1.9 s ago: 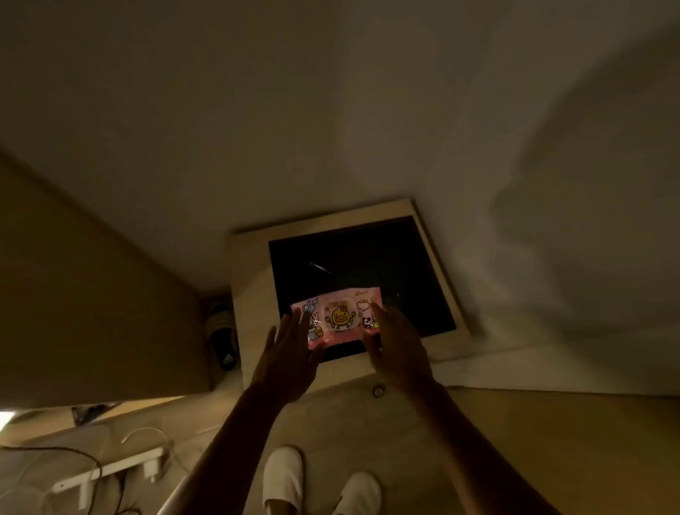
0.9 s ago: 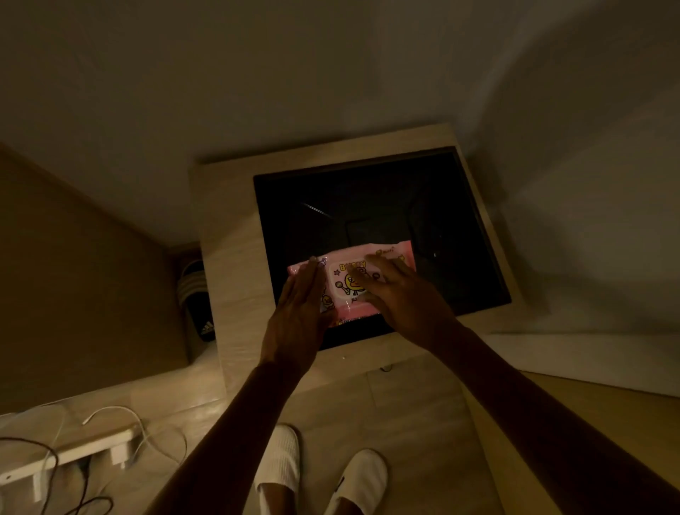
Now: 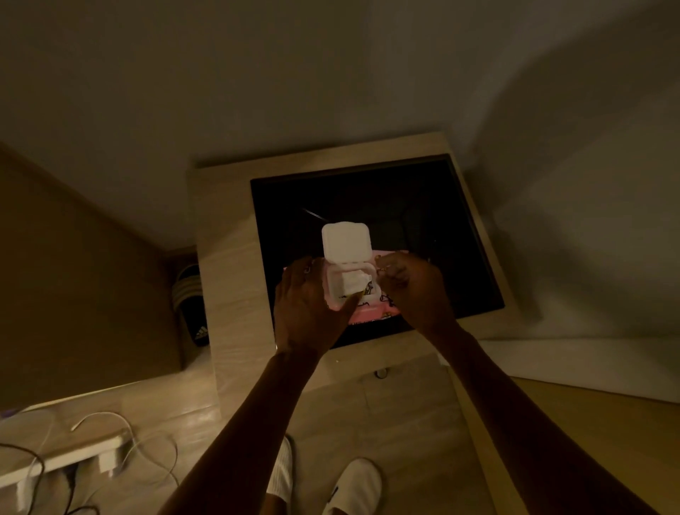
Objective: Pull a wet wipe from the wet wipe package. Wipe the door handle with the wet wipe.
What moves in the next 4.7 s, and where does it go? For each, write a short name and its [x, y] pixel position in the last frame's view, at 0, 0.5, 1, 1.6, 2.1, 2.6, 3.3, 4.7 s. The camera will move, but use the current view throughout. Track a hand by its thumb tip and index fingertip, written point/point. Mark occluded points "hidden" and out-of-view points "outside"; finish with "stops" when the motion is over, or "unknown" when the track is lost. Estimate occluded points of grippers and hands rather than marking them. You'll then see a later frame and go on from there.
pink wet wipe package: [348, 287] [346, 287] [345, 287] [353, 286] [359, 288] stops
white wet wipe: [354, 281] [354, 281] [347, 287] [374, 278] outside hidden hidden hidden
left hand: [361, 296]/[324, 259] [335, 290]/[320, 255] [338, 300]/[325, 263] [342, 298]/[331, 257] [532, 379]/[444, 268] unknown
right hand: [377, 269]/[378, 265] [366, 276]/[365, 272] [348, 290]/[348, 283] [406, 255]/[391, 256] outside/[667, 250] unknown

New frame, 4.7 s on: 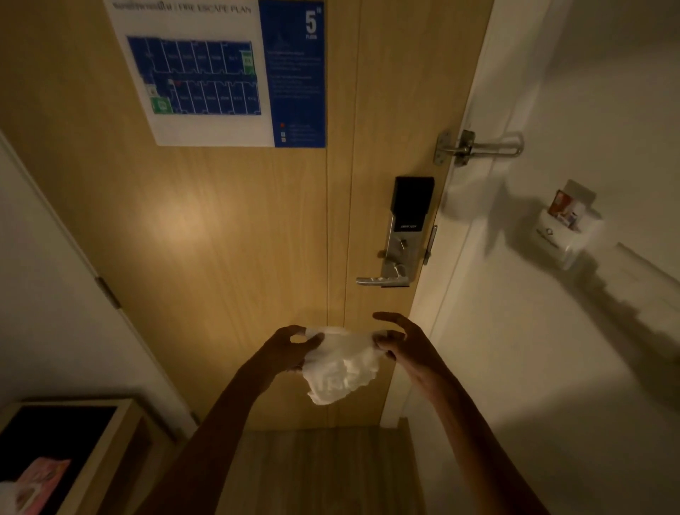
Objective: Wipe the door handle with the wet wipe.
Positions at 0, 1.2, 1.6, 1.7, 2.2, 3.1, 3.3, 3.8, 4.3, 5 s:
white wet wipe: [340, 364] [368, 326] [389, 315] [390, 313] [399, 312] [404, 306] [403, 305] [400, 300] [402, 291] [405, 295]
left hand: [325, 337]/[315, 334] [353, 313]/[345, 309] [365, 299]/[364, 300] [368, 295]/[367, 297] [377, 303]/[375, 303] [389, 308]/[398, 300] [389, 307]/[399, 297] [385, 305]/[391, 296] [387, 298]/[381, 292] [392, 299]/[390, 295]
right hand: [372, 343]/[373, 316] [395, 309]/[396, 308] [416, 296]/[414, 295] [417, 295]/[415, 294] [419, 292]/[417, 293] [406, 294]/[403, 297] [406, 295]/[402, 291] [407, 291]/[402, 285] [416, 285]/[407, 277] [408, 280]/[406, 279]

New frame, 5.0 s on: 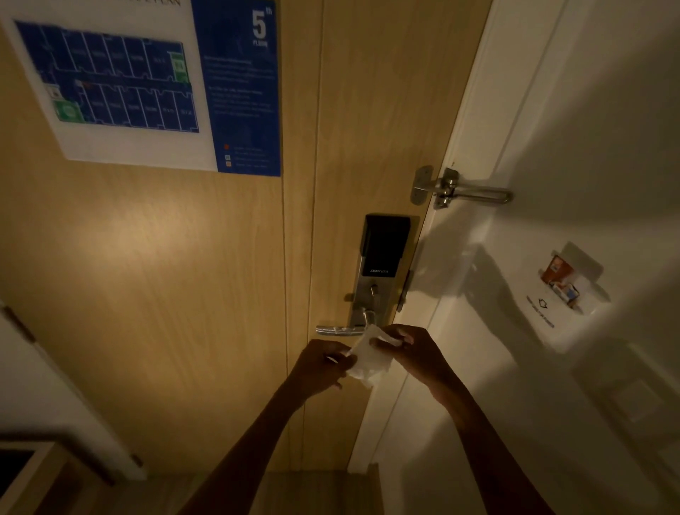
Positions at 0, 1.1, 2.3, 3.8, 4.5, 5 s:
white wet wipe: [370, 356] [375, 359] [374, 355] [367, 335] [358, 337] [339, 340]
left hand: [354, 359]/[353, 352] [354, 368]/[357, 360] [332, 370]/[333, 359] [315, 334]/[318, 330] stops
right hand: [374, 339]/[372, 334] [381, 335]/[376, 331] [377, 336]/[378, 326] [364, 333]/[363, 318] [354, 337]/[352, 321] [335, 330]/[336, 320]

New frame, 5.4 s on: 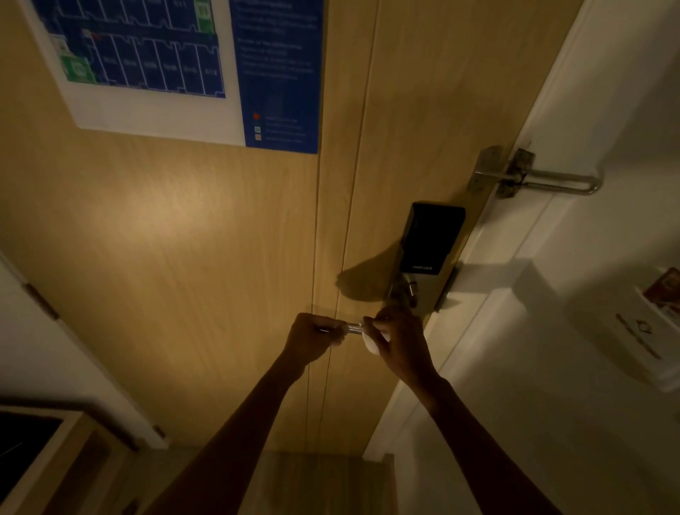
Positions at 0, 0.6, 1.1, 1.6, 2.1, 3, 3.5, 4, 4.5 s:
white wet wipe: [371, 339] [378, 334] [367, 330] [369, 330] [384, 349] [382, 345] [395, 345] [390, 345] [399, 344]
right hand: [363, 323]/[370, 326] [370, 333]/[371, 320] [365, 343]/[366, 325] [367, 337]/[372, 324] [377, 340]/[380, 333] [377, 343]/[377, 331] [396, 339]/[398, 322] [395, 341]/[395, 324] [393, 335]/[400, 322]

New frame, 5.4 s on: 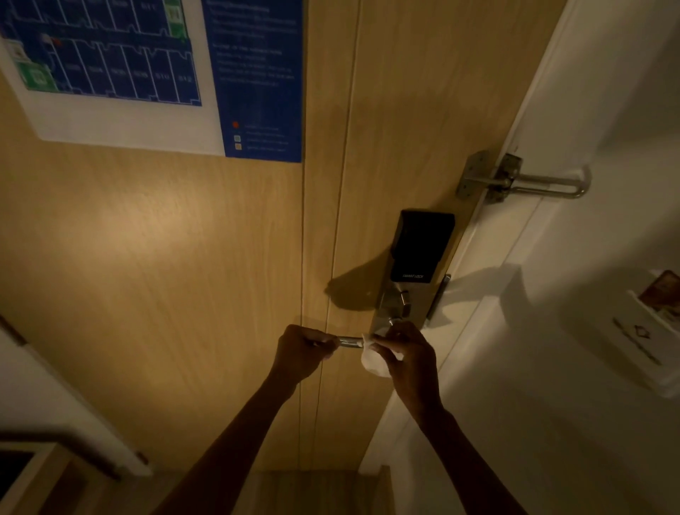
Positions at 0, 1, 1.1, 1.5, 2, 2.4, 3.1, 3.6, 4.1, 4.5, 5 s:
white wet wipe: [374, 357] [369, 358] [369, 357] [370, 361] [355, 357] [356, 361] [348, 359] stops
left hand: [336, 344]/[336, 342] [335, 343]/[335, 341] [335, 342]/[336, 340] [335, 343]/[333, 340] [332, 345]/[336, 343] [322, 345]/[336, 342] [325, 341]/[336, 338] [329, 340]/[336, 338] [331, 339]/[337, 339] [327, 341]/[337, 336] [324, 343]/[336, 338]
right hand: [369, 348]/[373, 336] [364, 336]/[367, 328] [364, 340]/[367, 330] [365, 345]/[364, 332] [353, 351]/[353, 332] [345, 344]/[348, 339] [342, 344]/[343, 338] [343, 354]/[341, 341] [344, 346]/[345, 339] [343, 346]/[343, 340] [346, 354]/[350, 343]

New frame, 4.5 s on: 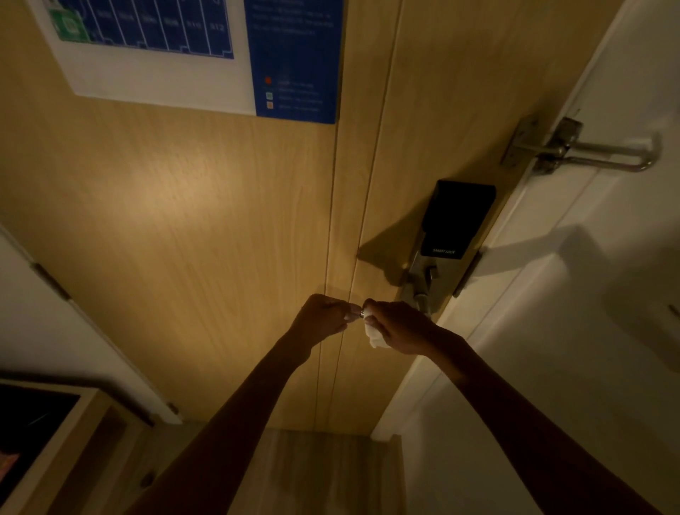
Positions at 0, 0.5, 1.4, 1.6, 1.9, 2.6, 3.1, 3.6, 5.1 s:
white wet wipe: [374, 332] [373, 328] [375, 334] [382, 330] [372, 328] [375, 328] [366, 327] [371, 322] [385, 317]
right hand: [367, 319]/[366, 312] [369, 326]/[373, 316] [364, 316]/[365, 310] [378, 325]/[382, 314] [369, 324]/[373, 308] [373, 324]/[373, 308] [361, 312]/[364, 304] [362, 317]/[365, 304] [390, 325]/[389, 313]

